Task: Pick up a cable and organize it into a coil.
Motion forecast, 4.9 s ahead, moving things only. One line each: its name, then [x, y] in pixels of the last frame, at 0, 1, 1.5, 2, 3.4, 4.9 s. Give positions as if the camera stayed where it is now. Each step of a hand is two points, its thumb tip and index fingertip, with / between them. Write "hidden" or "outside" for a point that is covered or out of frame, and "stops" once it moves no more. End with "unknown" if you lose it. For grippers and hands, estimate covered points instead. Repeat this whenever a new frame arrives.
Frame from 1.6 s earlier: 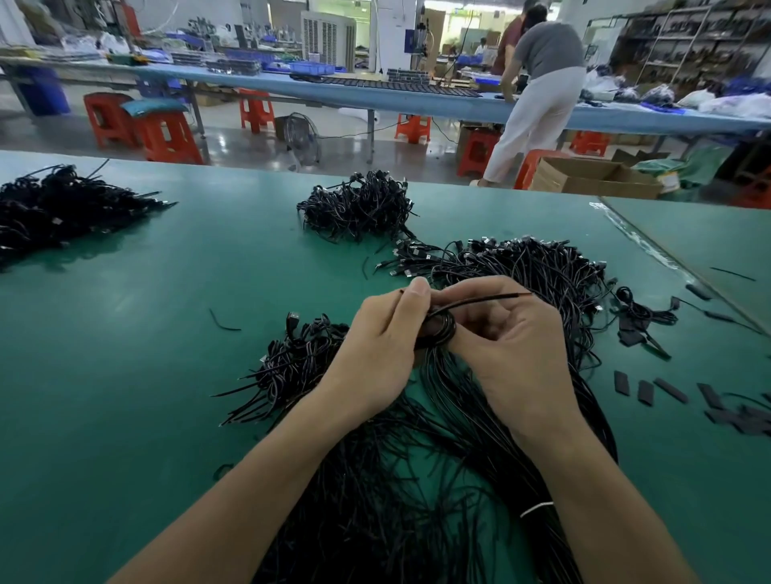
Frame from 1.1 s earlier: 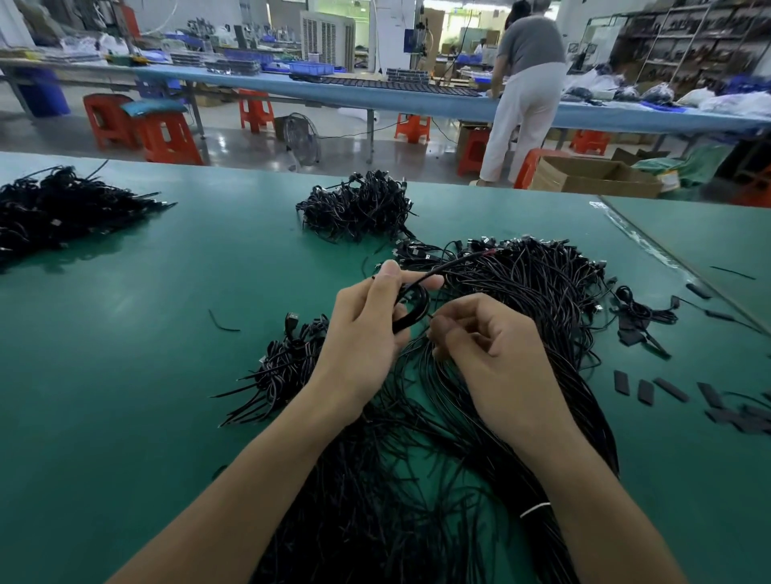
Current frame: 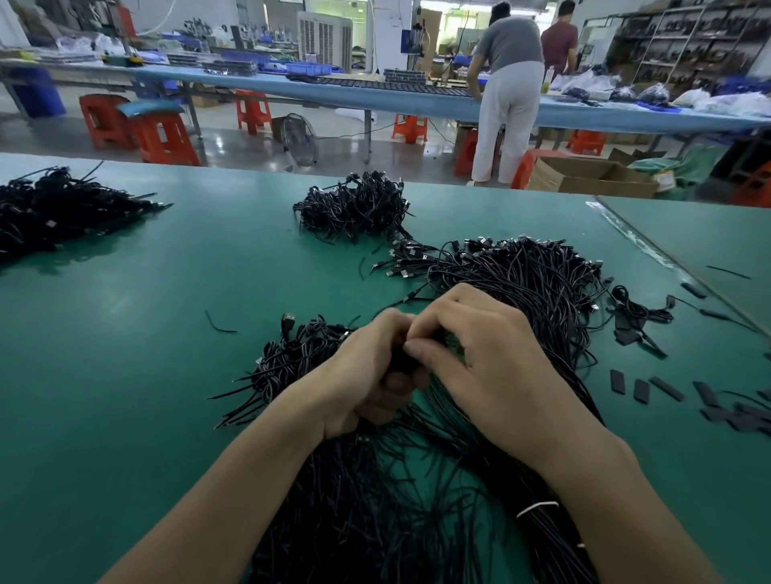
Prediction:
black USB cable: [404, 359] [428, 376] [426, 339] [452, 287] [464, 302] [445, 339]
left hand: [414, 327]/[414, 379] [466, 412]/[428, 407] [435, 311]/[444, 319] [445, 305]/[450, 280] [475, 347]/[463, 337] [417, 336]/[469, 336]
right hand: [407, 343]/[412, 351] [414, 353]/[425, 359] [445, 306]/[444, 317] [452, 295]/[442, 314] [466, 290]/[464, 297] [459, 312]/[449, 328]

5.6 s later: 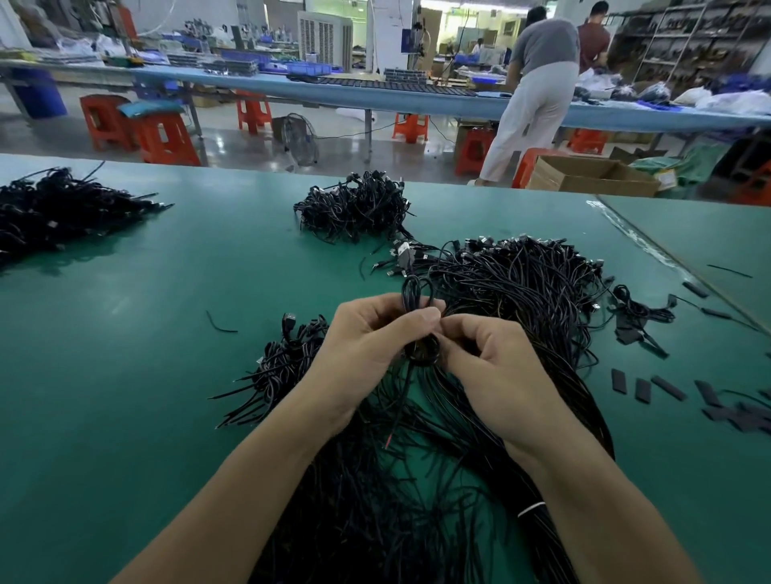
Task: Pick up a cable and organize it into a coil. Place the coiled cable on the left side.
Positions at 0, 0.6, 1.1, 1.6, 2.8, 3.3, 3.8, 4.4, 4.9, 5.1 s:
black USB cable: [419, 323] [328, 328] [332, 334] hidden hidden hidden hidden hidden hidden hidden
black USB cable: hidden hidden hidden [460, 413] [457, 408] [427, 364] [379, 321] [414, 366] [407, 301] [422, 333]
left hand: [443, 313]/[445, 312] [339, 334]/[319, 306] [350, 342]/[344, 325] [372, 331]/[366, 341] [406, 358]/[401, 357] [413, 356]/[435, 318] [356, 295]/[396, 351] [412, 356]/[418, 352] [396, 284]/[370, 319] [427, 302]/[403, 333]
right hand: [423, 331]/[410, 344] [460, 407]/[468, 397] [490, 414]/[484, 416] [469, 415]/[476, 417] [456, 402]/[457, 399] [391, 349]/[393, 376] [417, 324]/[449, 376] [402, 324]/[399, 327] [503, 317]/[512, 347] [432, 318]/[425, 367]

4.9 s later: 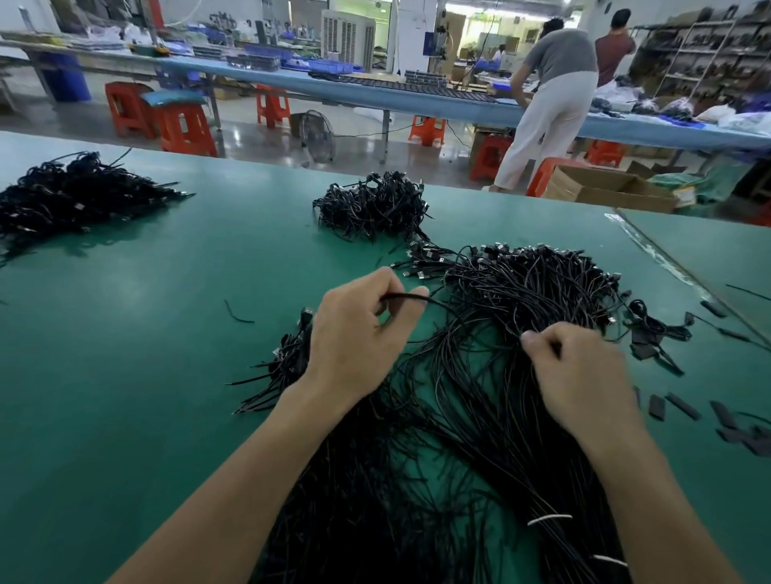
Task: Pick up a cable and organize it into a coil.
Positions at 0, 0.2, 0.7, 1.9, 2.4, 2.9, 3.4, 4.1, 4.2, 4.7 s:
black USB cable: [431, 302] [447, 334] [474, 318] [401, 342] [435, 368] [412, 329] [436, 371] [428, 374] stops
left hand: [425, 284]/[396, 317] [454, 304]/[427, 333] [468, 312]/[441, 367] [426, 275]/[448, 311] [449, 332]/[473, 374] [415, 260]/[459, 274] [463, 327]/[453, 379] [460, 315]/[416, 363] [459, 312]/[422, 362] [441, 328]/[462, 363]
right hand: [526, 323]/[531, 354] [461, 320]/[447, 368] [493, 295]/[477, 315] [437, 329]/[434, 368] [449, 314]/[458, 350] [439, 342]/[425, 376] [430, 377]/[449, 393] [453, 348]/[459, 352] [448, 345]/[461, 347] [431, 334]/[445, 340]

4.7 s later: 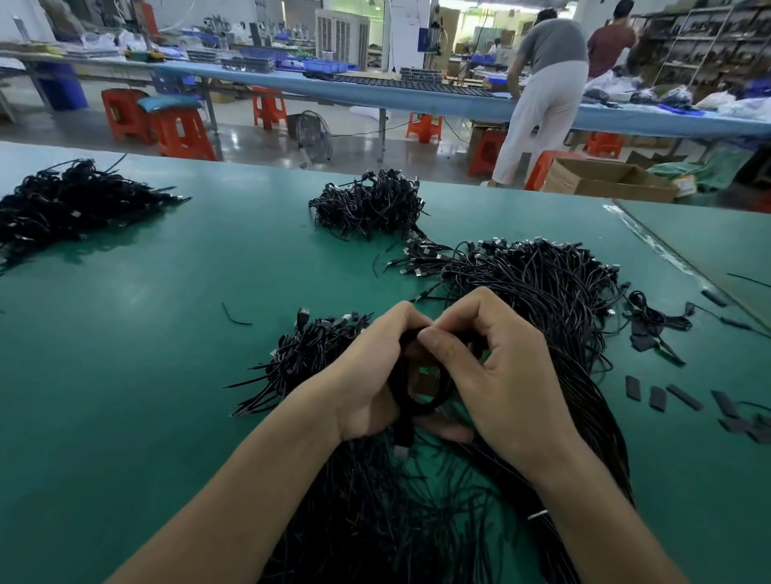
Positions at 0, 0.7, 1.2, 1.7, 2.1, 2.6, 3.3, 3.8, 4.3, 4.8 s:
black USB cable: [419, 373] [408, 346] [399, 323] [408, 326] [411, 319] [406, 313] [405, 374] [431, 366] [435, 374] [427, 376]
left hand: [433, 325]/[454, 359] [403, 313]/[384, 364] [396, 288]/[387, 340] [399, 304]/[409, 351] [398, 278]/[439, 310] [387, 267]/[433, 293] [435, 330]/[405, 376] [459, 440]/[454, 406] [462, 437]/[456, 411] [459, 423]/[452, 395]
right hand: [422, 331]/[435, 337] [401, 453]/[420, 414] [410, 450]/[417, 461] [463, 321]/[457, 332] [427, 340]/[420, 352] [418, 340]/[412, 341] [406, 356]/[411, 360] [412, 374]/[403, 308] [417, 373]/[419, 358] [420, 357]/[420, 363]

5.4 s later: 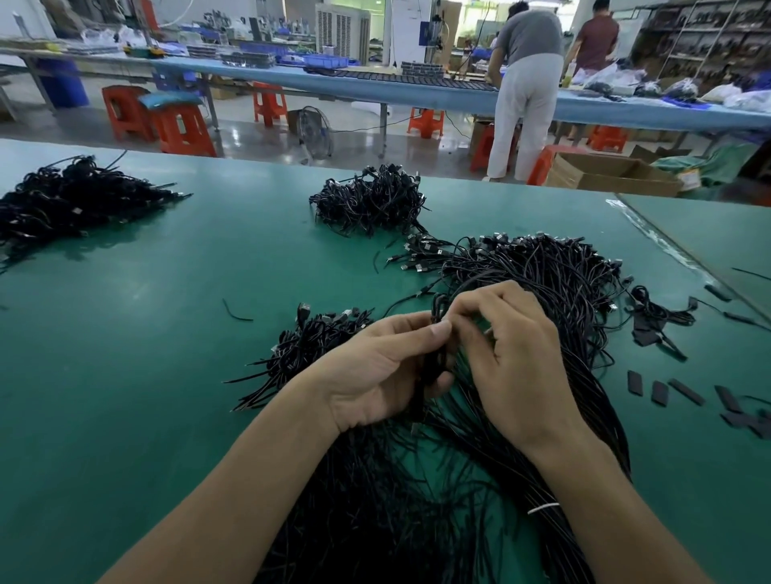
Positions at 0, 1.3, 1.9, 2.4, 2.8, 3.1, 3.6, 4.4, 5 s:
black USB cable: [435, 343] [452, 303] [447, 305] [441, 309] [418, 311] [452, 323] [440, 315] [451, 344] [446, 315]
left hand: [457, 330]/[462, 332] [454, 321]/[441, 268] [461, 344]/[461, 355] [432, 313]/[451, 300] [394, 269]/[428, 271] [461, 335]/[447, 309] [438, 323]/[425, 311] [473, 345]/[451, 331] [445, 328]/[455, 313]
right hand: [455, 314]/[448, 319] [457, 310]/[447, 328] [462, 301]/[458, 310] [451, 310]/[448, 312] [432, 325]/[429, 326] [467, 306]/[464, 317] [445, 319]/[444, 326] [463, 312]/[453, 326] [449, 318]/[439, 331]

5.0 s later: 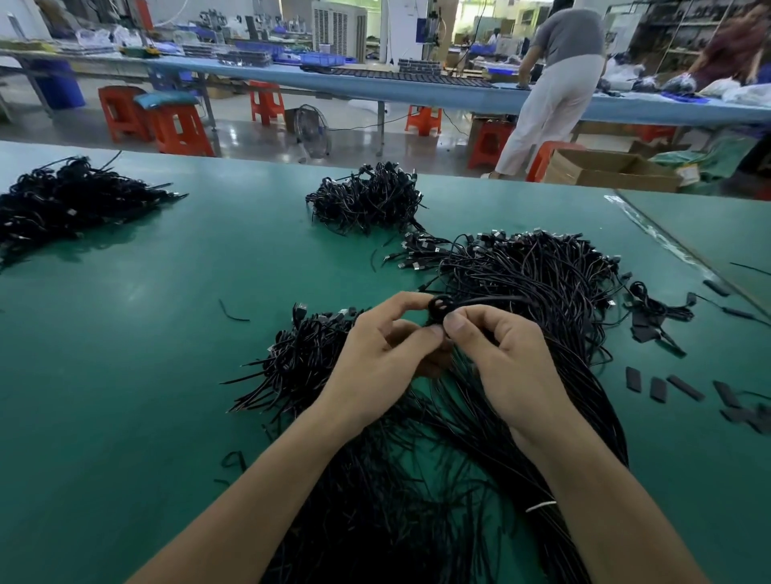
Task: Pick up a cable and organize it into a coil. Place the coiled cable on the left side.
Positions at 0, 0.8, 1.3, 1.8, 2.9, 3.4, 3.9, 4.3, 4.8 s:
black USB cable: [441, 313] [350, 333] hidden hidden hidden hidden hidden hidden hidden
black USB cable: hidden [483, 389] [439, 279] [398, 311] [438, 309] [445, 296] [479, 286] [446, 324] [446, 321]
left hand: [440, 327]/[450, 311] [349, 342]/[351, 310] [450, 352]/[439, 290] [344, 275]/[393, 326] [394, 300]/[389, 333] [431, 291]/[423, 331] [455, 292]/[467, 357] [442, 313]/[414, 365] [438, 327]/[410, 395]
right hand: [444, 316]/[435, 329] [495, 386]/[488, 402] [444, 281]/[424, 293] [444, 288]/[491, 346] [515, 297]/[501, 314] [454, 281]/[446, 296] [549, 263]/[528, 282] [455, 317]/[434, 336] [501, 287]/[493, 316]

